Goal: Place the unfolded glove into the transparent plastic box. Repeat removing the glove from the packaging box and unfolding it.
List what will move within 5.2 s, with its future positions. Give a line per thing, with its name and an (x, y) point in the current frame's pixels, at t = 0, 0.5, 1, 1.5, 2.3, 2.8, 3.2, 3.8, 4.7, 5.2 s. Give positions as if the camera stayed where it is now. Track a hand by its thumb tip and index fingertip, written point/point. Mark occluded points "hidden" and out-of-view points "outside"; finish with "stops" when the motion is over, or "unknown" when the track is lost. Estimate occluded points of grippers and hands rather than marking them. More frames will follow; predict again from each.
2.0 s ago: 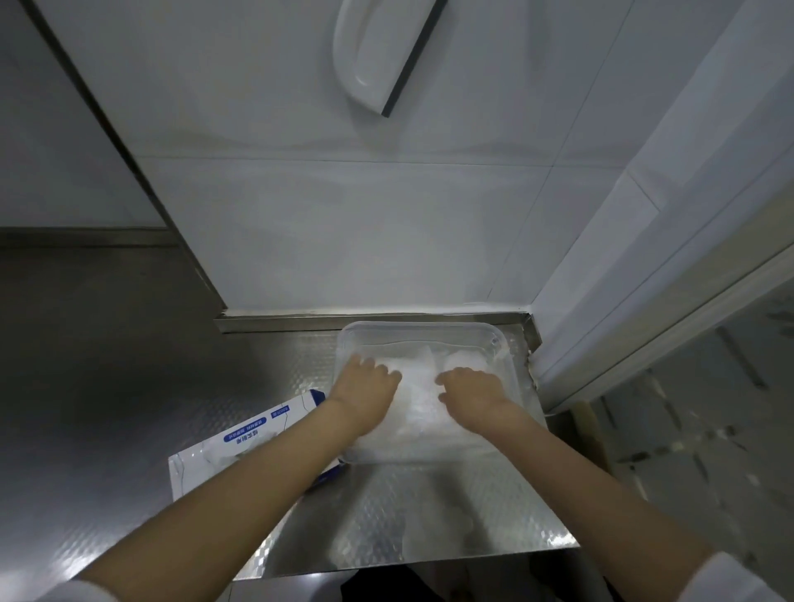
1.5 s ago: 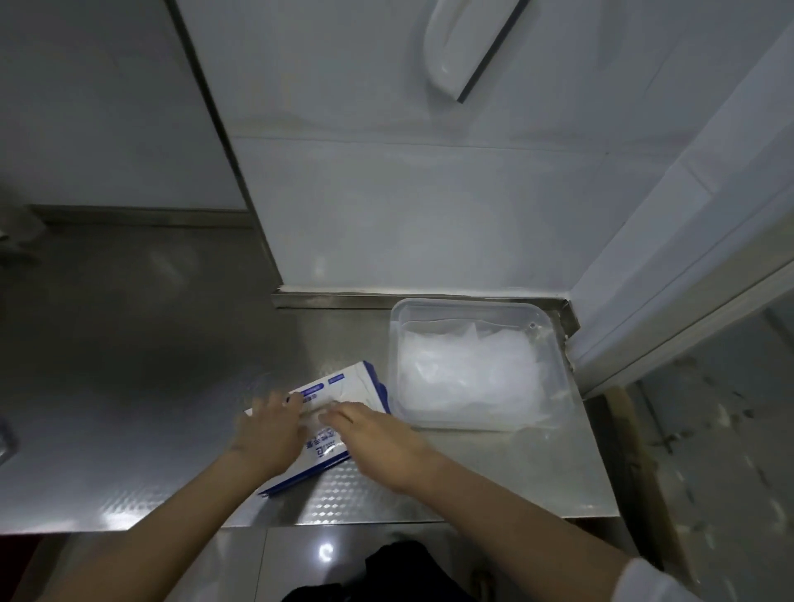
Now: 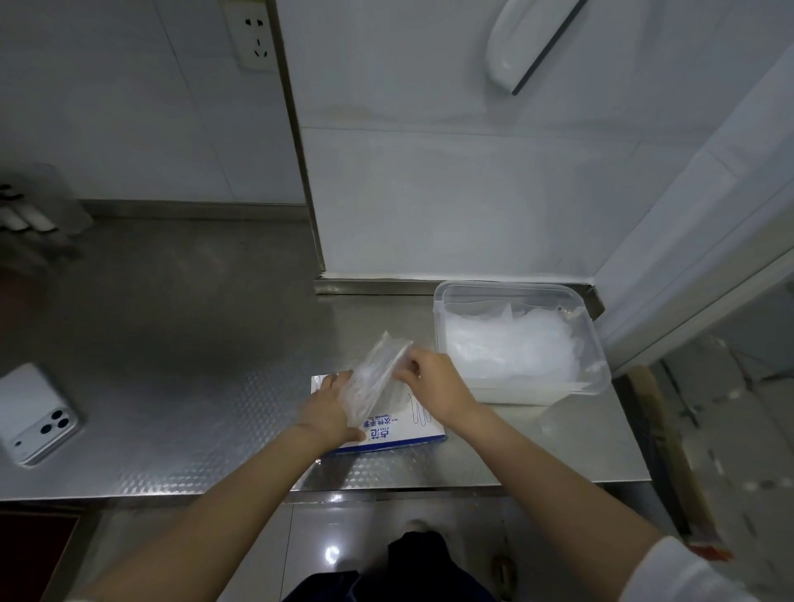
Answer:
clear disposable plastic glove: (376, 376) (391, 360) (388, 359) (398, 355) (467, 345) (477, 311) (495, 324) (507, 332) (499, 352) (500, 356)
left hand: (369, 435)/(352, 368) (387, 383)/(378, 357) (377, 340)/(370, 339) (389, 375)/(397, 360) (436, 323)/(422, 271) (464, 290)/(466, 293) (467, 307)/(458, 302) (457, 292)/(454, 299) (460, 371)/(486, 330) (479, 338)/(480, 319)
right hand: (393, 370)/(401, 370) (426, 344)/(422, 351) (402, 348)/(412, 329) (425, 342)/(410, 351) (472, 299)/(459, 304) (477, 338)/(484, 297) (519, 288)/(523, 300) (527, 288)/(535, 293) (520, 370)/(506, 331) (522, 342)/(510, 318)

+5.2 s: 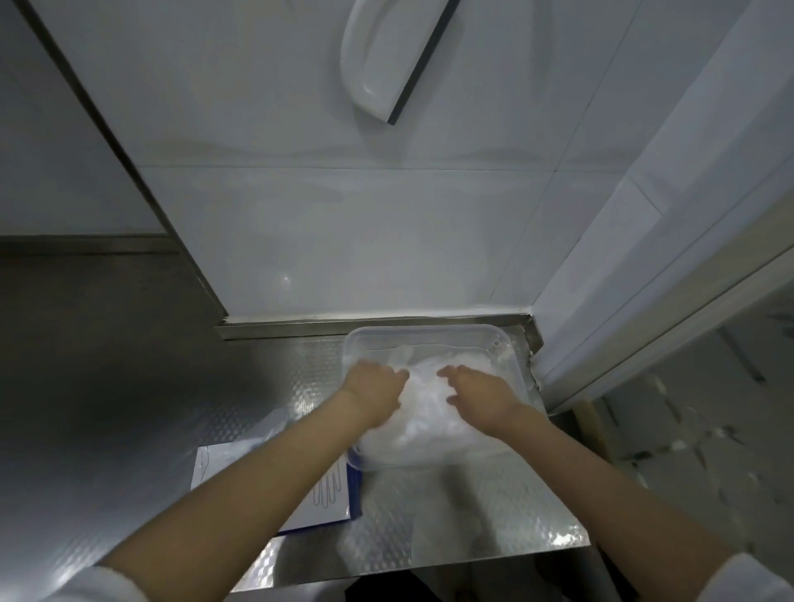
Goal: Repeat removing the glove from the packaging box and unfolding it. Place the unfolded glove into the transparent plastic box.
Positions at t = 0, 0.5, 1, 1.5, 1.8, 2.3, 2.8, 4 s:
clear disposable plastic glove: (267, 431) (267, 452) (272, 448) (296, 401) (315, 419) (330, 415) (345, 422) (421, 375)
left hand: (398, 392)/(402, 367) (232, 459)/(260, 429) (262, 513)/(263, 440) (255, 486)/(262, 449) (283, 430)/(276, 342) (329, 412)/(316, 415) (339, 414)/(329, 407) (377, 363)/(388, 371)
right hand: (447, 393)/(435, 363) (309, 486)/(272, 454) (286, 482)/(285, 472) (327, 379)/(324, 391) (354, 394)/(350, 414) (330, 415)/(341, 355) (396, 366)/(392, 394) (470, 394)/(434, 384)

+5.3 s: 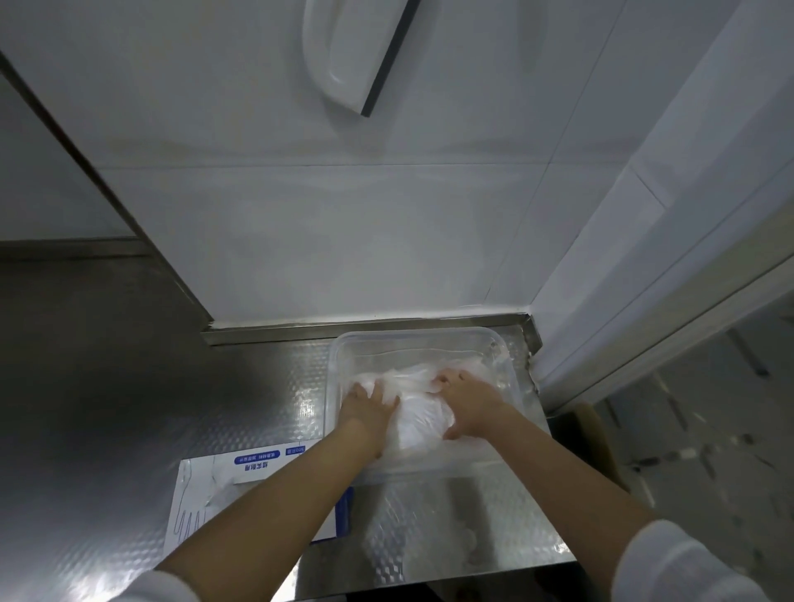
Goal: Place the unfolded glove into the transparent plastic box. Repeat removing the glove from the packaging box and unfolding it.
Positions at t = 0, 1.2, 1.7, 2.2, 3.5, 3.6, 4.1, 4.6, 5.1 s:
clear disposable plastic glove: hidden (247, 505) (251, 499) (254, 497) (326, 409) (334, 405) (361, 427) (406, 389) (413, 403)
left hand: (375, 444)/(397, 387) (240, 532)/(247, 466) (238, 544)/(247, 461) (240, 544)/(246, 462) (282, 364)/(289, 373) (292, 368)/(314, 369) (324, 372)/(346, 385) (334, 339)/(349, 342) (364, 365)/(384, 355)
right hand: (440, 433)/(429, 382) (268, 503)/(269, 467) (302, 462)/(283, 457) (288, 462)/(281, 464) (366, 404)/(392, 371) (365, 402)/(383, 372) (380, 407)/(383, 406) (443, 332)/(453, 338) (433, 363)/(439, 347)

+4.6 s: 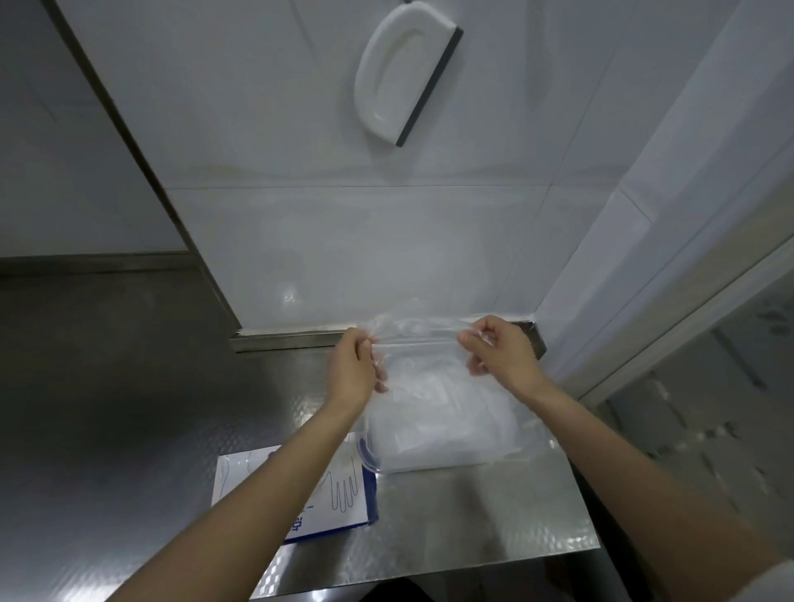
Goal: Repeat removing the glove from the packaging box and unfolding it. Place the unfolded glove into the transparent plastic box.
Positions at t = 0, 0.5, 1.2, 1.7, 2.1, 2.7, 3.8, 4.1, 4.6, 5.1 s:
clear disposable plastic glove: (428, 385) (432, 401) (441, 417) (435, 412) (419, 424) hidden hidden hidden hidden hidden
clear disposable plastic glove: hidden hidden hidden hidden hidden (303, 487) (326, 423) (350, 389) (391, 381) (406, 423)
left hand: (362, 341)/(376, 343) (387, 365)/(406, 356) (410, 403)/(434, 384) (389, 449)/(418, 395) (388, 393)/(405, 375) (284, 514)/(285, 464) (286, 493)/(290, 462) (313, 434)/(315, 421) (364, 387)/(366, 381) (401, 420)/(433, 425)
right hand: (460, 334)/(469, 340) (448, 365)/(453, 352) (453, 410)/(440, 396) (462, 431)/(444, 383) (434, 390)/(415, 371) (330, 501)/(326, 456) (356, 370)/(363, 375) (384, 346)/(395, 353) (432, 375)/(431, 381) (428, 369)/(403, 374)

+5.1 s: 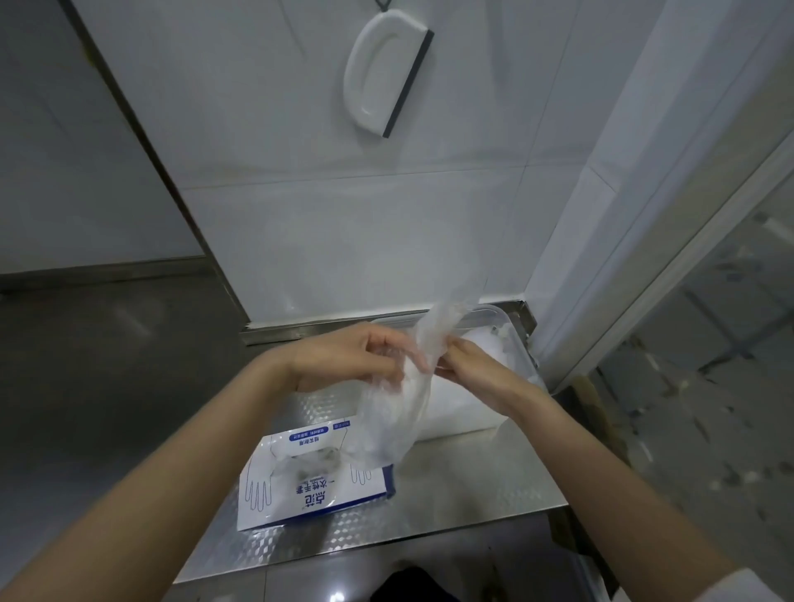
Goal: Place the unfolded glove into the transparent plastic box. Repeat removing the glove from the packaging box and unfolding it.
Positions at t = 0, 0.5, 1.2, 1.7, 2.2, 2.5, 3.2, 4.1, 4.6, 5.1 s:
clear disposable plastic glove: (407, 385) (409, 341) (428, 361) (443, 373) (439, 391) (439, 389) hidden hidden hidden hidden
clear disposable plastic glove: hidden hidden hidden hidden hidden hidden hidden (305, 474) (308, 473) (314, 413)
left hand: (402, 377)/(429, 375) (377, 324)/(386, 337) (378, 341)/(373, 345) (418, 395)/(421, 361) (413, 411)/(417, 361) (402, 415)/(416, 366) (309, 397)/(319, 375) (302, 503)/(297, 442) stops
right hand: (425, 338)/(402, 345) (435, 320)/(433, 344) (460, 336)/(469, 349) (461, 351)/(476, 332) (454, 400)/(438, 365) (466, 408)/(446, 365) (374, 433)/(345, 418) (339, 452)/(321, 446) (336, 448)/(332, 449) (352, 344)/(346, 356)

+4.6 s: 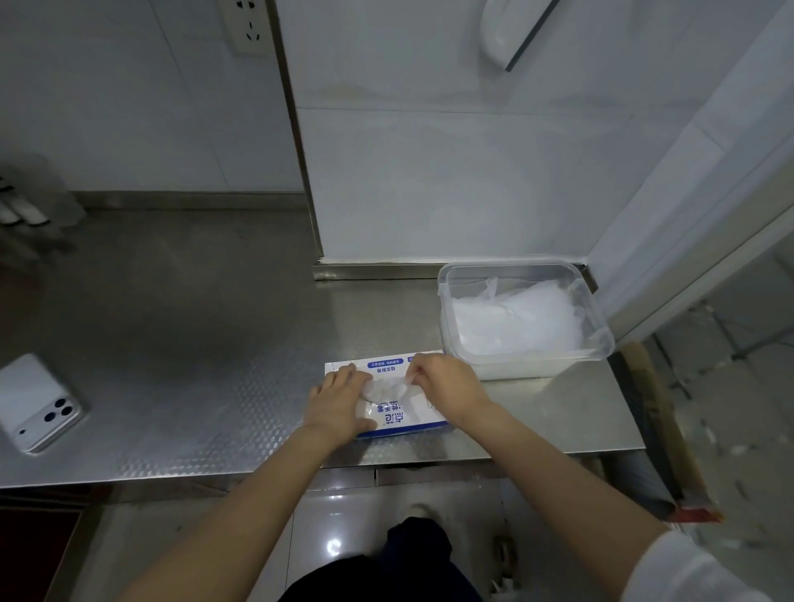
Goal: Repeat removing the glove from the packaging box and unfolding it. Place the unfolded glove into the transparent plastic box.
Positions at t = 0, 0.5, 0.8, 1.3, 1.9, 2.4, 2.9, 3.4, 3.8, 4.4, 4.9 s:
clear disposable plastic glove: (388, 390) (415, 329) (445, 335) (494, 316) (498, 311) (521, 327) (541, 269) (515, 297) (517, 302) (507, 336) (504, 331)
left hand: (376, 418)/(371, 367) (375, 420)/(370, 368) (382, 346)/(375, 302) (465, 287)/(473, 294) (453, 277)/(457, 294) (526, 303)/(516, 281) (497, 218)/(497, 221) (481, 321)/(482, 323) (478, 294)/(492, 296) (475, 362)/(491, 312) (483, 314)/(489, 298)
right hand: (416, 371)/(410, 372) (455, 270)/(448, 280) (463, 286)/(465, 295) (507, 257)/(513, 241) (517, 284)/(509, 284) (513, 295)/(518, 302) (558, 243)/(569, 231) (545, 320)/(513, 305) (523, 296)/(514, 291) (518, 349)/(501, 311) (521, 310)/(506, 299)

